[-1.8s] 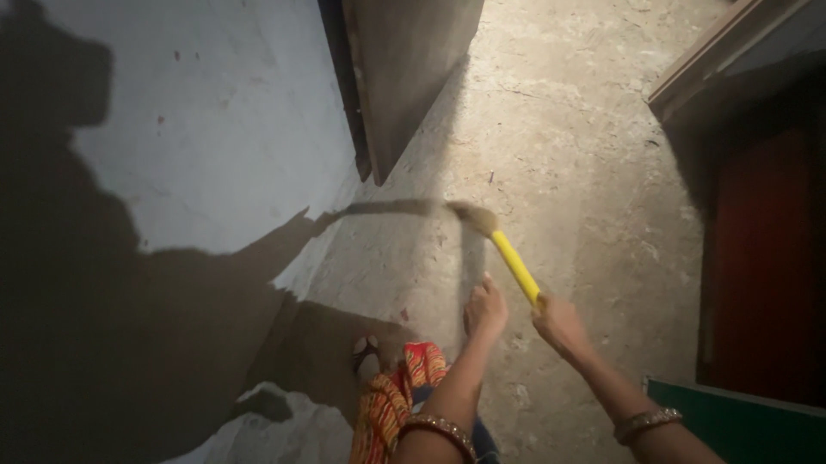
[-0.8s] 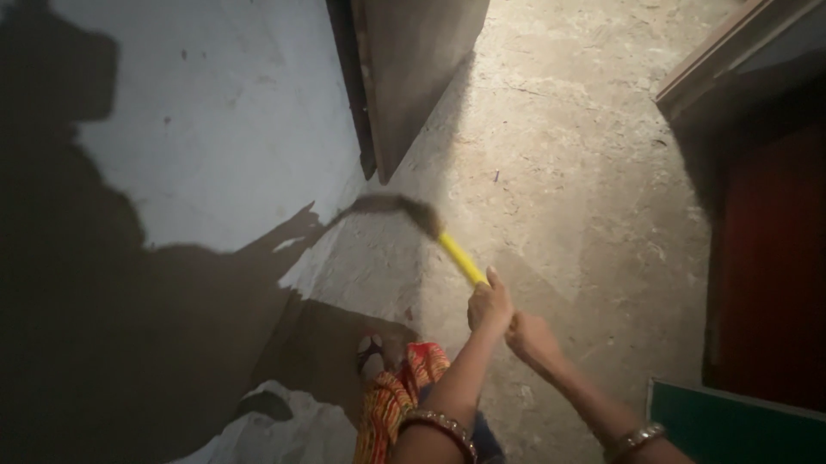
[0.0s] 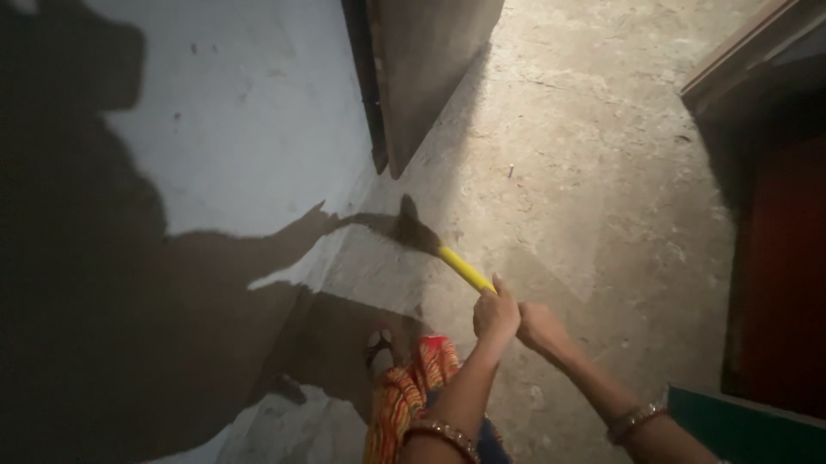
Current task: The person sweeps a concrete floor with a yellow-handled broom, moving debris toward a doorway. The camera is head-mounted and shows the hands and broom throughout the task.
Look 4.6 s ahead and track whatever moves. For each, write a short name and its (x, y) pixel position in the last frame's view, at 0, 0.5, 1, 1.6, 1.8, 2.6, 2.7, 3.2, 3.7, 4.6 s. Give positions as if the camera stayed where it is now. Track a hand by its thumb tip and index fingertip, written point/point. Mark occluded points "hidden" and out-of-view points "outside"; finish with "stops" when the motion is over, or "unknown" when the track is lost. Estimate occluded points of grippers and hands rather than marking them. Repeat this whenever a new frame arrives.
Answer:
yellow-handled grass broom: (453, 259) (475, 225) (483, 217) (458, 217) (472, 201) (457, 209) (448, 222) (490, 216) (524, 233) (522, 240)
left hand: (497, 272)/(495, 294) (491, 269)/(491, 288) (474, 270)/(474, 291) (468, 258)/(468, 279) (471, 253)/(472, 274) (479, 252)/(480, 273) (483, 252)/(483, 273) (496, 257)/(495, 278) (508, 263)/(508, 283) (530, 274)/(525, 291)
right hand: (511, 317)/(517, 316) (513, 295)/(514, 281) (511, 278)/(516, 271) (496, 269)/(499, 265) (493, 265)/(497, 260) (482, 272)/(486, 272) (479, 286)/(485, 286) (515, 292)/(521, 286) (548, 299)/(554, 295) (557, 322)/(560, 319)

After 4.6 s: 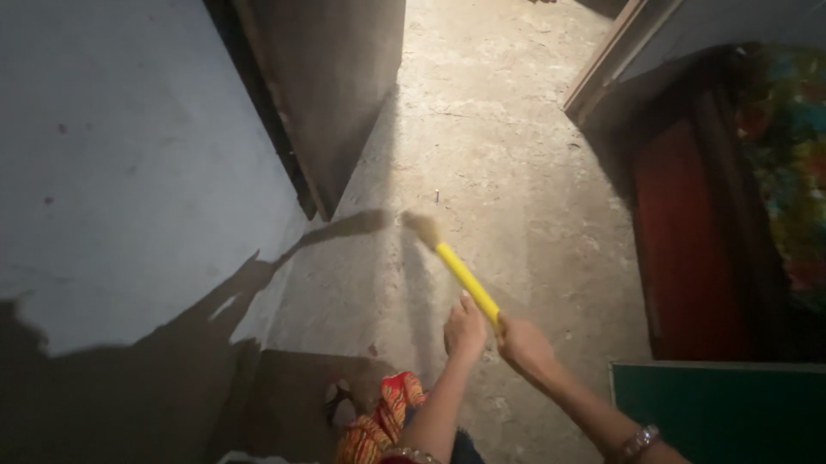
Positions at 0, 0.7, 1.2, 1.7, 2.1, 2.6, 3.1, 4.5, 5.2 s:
yellow-handled grass broom: (452, 260) (451, 276) (486, 250) (489, 275) (478, 278) (511, 254) (531, 260) (517, 246) (532, 249)
left hand: (465, 291)/(466, 308) (481, 285)/(481, 304) (482, 274)/(482, 292) (479, 274)/(475, 291) (493, 279)/(490, 297) (502, 278)/(500, 295) (501, 275)/(497, 293) (508, 281)/(504, 300) (525, 277)/(519, 298)
right hand: (498, 331)/(501, 328) (504, 344)/(505, 340) (523, 314)/(526, 314) (533, 335)/(534, 331) (537, 341)/(538, 335) (552, 319)/(554, 316) (571, 321)/(575, 319) (548, 300)/(544, 301) (563, 312)/(561, 311)

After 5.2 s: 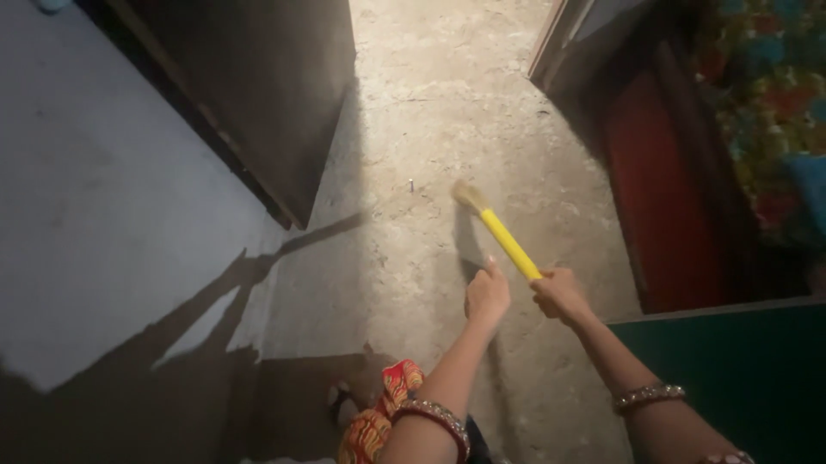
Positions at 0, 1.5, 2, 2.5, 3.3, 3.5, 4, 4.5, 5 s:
yellow-handled grass broom: (497, 228) (509, 212) (482, 207) (478, 220) (471, 195) (495, 191) (470, 187) (464, 209) (489, 199)
left hand: (489, 259)/(489, 279) (513, 197)/(509, 223) (510, 205)/(505, 231) (502, 196)/(499, 222) (507, 187)/(504, 214) (517, 187)/(513, 213) (505, 180)/(500, 207) (504, 175)/(498, 204) (515, 173)/(510, 201)
right hand: (534, 286)/(533, 285) (529, 265)/(527, 266) (516, 259)/(511, 261) (500, 258)/(502, 268) (510, 248)/(507, 245) (525, 251)/(520, 244) (510, 239)/(506, 236) (494, 246)/(490, 250) (509, 244)/(505, 251)

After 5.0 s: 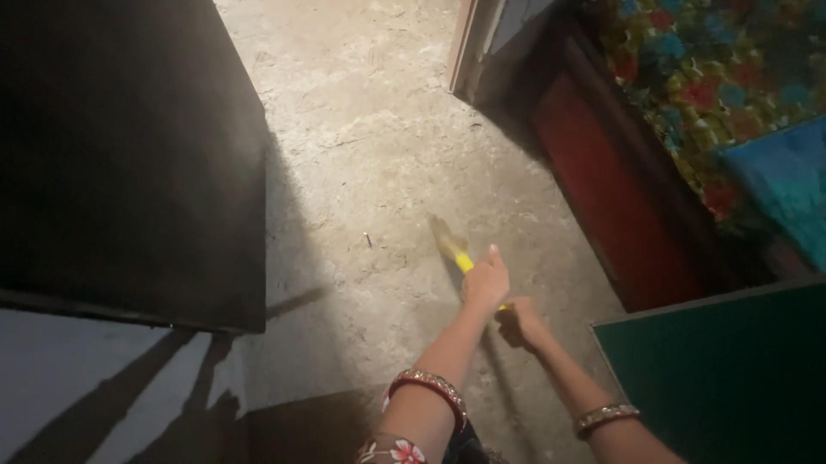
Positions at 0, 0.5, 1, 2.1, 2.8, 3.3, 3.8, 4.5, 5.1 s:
yellow-handled grass broom: (465, 263) (456, 243) (454, 259) (509, 260) (520, 235) (556, 215) (647, 144) (816, 88) outside
left hand: (494, 248)/(493, 271) (496, 246)/(493, 272) (502, 256)/(496, 283) (524, 245)/(518, 272) (572, 252)/(560, 274) (638, 242)/(620, 262) (728, 201)/(696, 210) outside/(816, 188) outside/(816, 157)
right hand: (500, 308)/(497, 315) (507, 300)/(501, 303) (511, 305)/(505, 311) (534, 302)/(534, 308) (569, 268)/(570, 272) (626, 257)/(623, 265) (707, 212)/(700, 214) (822, 199)/(814, 195) outside/(823, 154)

